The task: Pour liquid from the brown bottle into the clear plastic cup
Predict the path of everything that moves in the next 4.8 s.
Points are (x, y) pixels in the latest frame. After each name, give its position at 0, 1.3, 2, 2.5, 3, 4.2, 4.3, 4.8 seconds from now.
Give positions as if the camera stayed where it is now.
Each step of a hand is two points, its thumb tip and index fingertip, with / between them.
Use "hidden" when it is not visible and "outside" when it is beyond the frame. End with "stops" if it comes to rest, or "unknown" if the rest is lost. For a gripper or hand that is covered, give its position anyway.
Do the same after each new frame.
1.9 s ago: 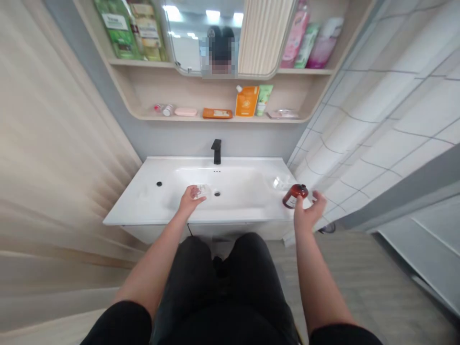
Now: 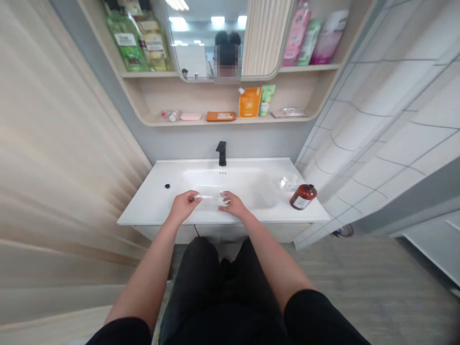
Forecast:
clear plastic bottle: (220, 199) (223, 201) (222, 201) (221, 203) (222, 201) (147, 197) (148, 198) (151, 197)
white pump cap: (198, 197) (217, 196) (217, 192) (219, 199) (216, 197) (142, 196) stops
left hand: (202, 199)/(200, 196) (217, 201)/(219, 194) (218, 198)/(221, 190) (217, 200)/(222, 196) (219, 200)/(218, 197) (156, 201)/(139, 196) (157, 202)/(139, 196) (201, 206)/(204, 199)
right hand: (219, 209)/(220, 196) (217, 210)/(219, 196) (218, 210)/(219, 196) (218, 210)/(219, 197) (218, 210)/(220, 197) (220, 201)/(220, 197) (220, 202)/(220, 198) (280, 171)/(284, 169)

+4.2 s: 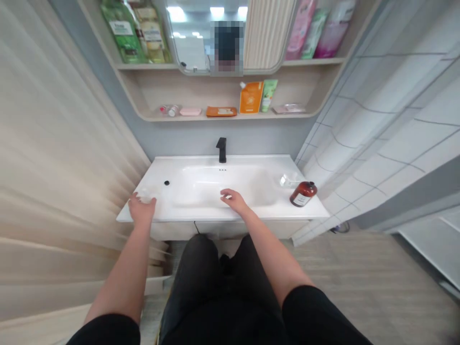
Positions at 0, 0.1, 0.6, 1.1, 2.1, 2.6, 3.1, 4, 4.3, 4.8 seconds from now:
clear plastic bottle: (286, 181) (286, 181) (286, 181) (283, 179) (226, 197) stops
white pump cap: (294, 178) (294, 178) (292, 178) (291, 178) (228, 192) (223, 193) stops
left hand: (155, 198)/(138, 193) (156, 199)/(138, 193) (201, 203)/(204, 196) (200, 203)/(201, 198) (228, 209)/(223, 192) (226, 194)/(228, 189) (228, 196)/(224, 192) (228, 198)/(221, 185) stops
right hand: (220, 198)/(220, 194) (220, 199)/(220, 195) (281, 168)/(284, 166) (286, 170)/(288, 167) (225, 209)/(226, 189) (221, 204)/(225, 193) stops

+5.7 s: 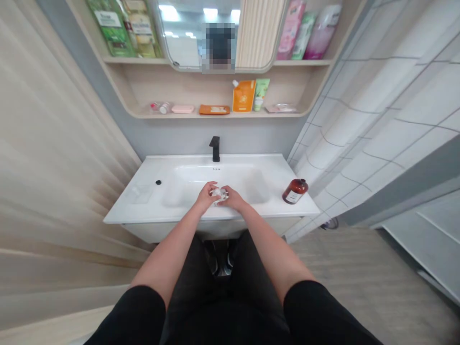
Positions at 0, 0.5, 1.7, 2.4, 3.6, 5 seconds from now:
brown bottle with white label: (294, 191) (294, 191) (294, 191) (294, 191) (294, 191) (225, 191)
clear plastic bottle: (220, 196) (221, 196) hidden (221, 193) (212, 190) (210, 190)
white pump cap: (216, 192) (213, 189) (152, 202) (156, 200) stops
left hand: (221, 197)/(218, 184) (217, 191)/(215, 184) (159, 201)/(153, 201) (168, 199)/(161, 192) (218, 198)/(210, 187) (214, 198)/(209, 185)

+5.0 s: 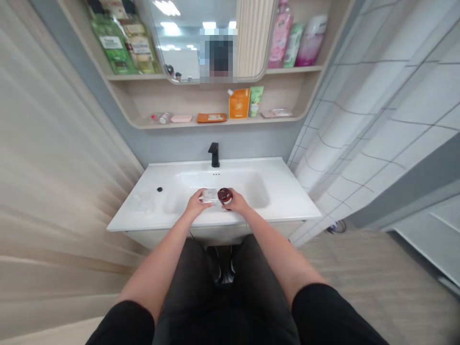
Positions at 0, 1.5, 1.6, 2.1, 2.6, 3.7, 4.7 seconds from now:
left hand: (213, 204)/(208, 191) (210, 200)/(212, 184) (209, 200)/(212, 184) (210, 200)/(214, 183) stops

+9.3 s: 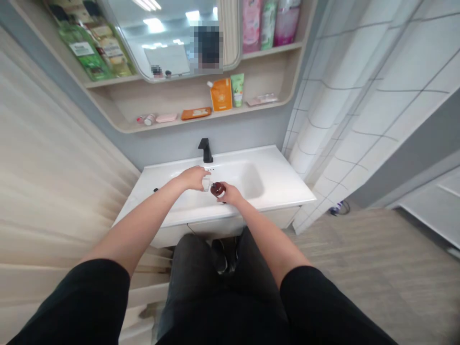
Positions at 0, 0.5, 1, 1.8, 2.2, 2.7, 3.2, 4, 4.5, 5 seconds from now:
clear plastic bottle: (206, 182) (207, 180) (208, 179) (210, 178) (212, 177) (215, 177) stops
left hand: (203, 190)/(211, 175) (203, 188)/(212, 175) (204, 186)/(213, 175) (206, 182)/(214, 174) (208, 180)/(216, 174) (211, 180)/(217, 175) (213, 182)/(219, 176) (217, 183)/(221, 178) (217, 183)/(222, 178) (213, 181)/(220, 175)

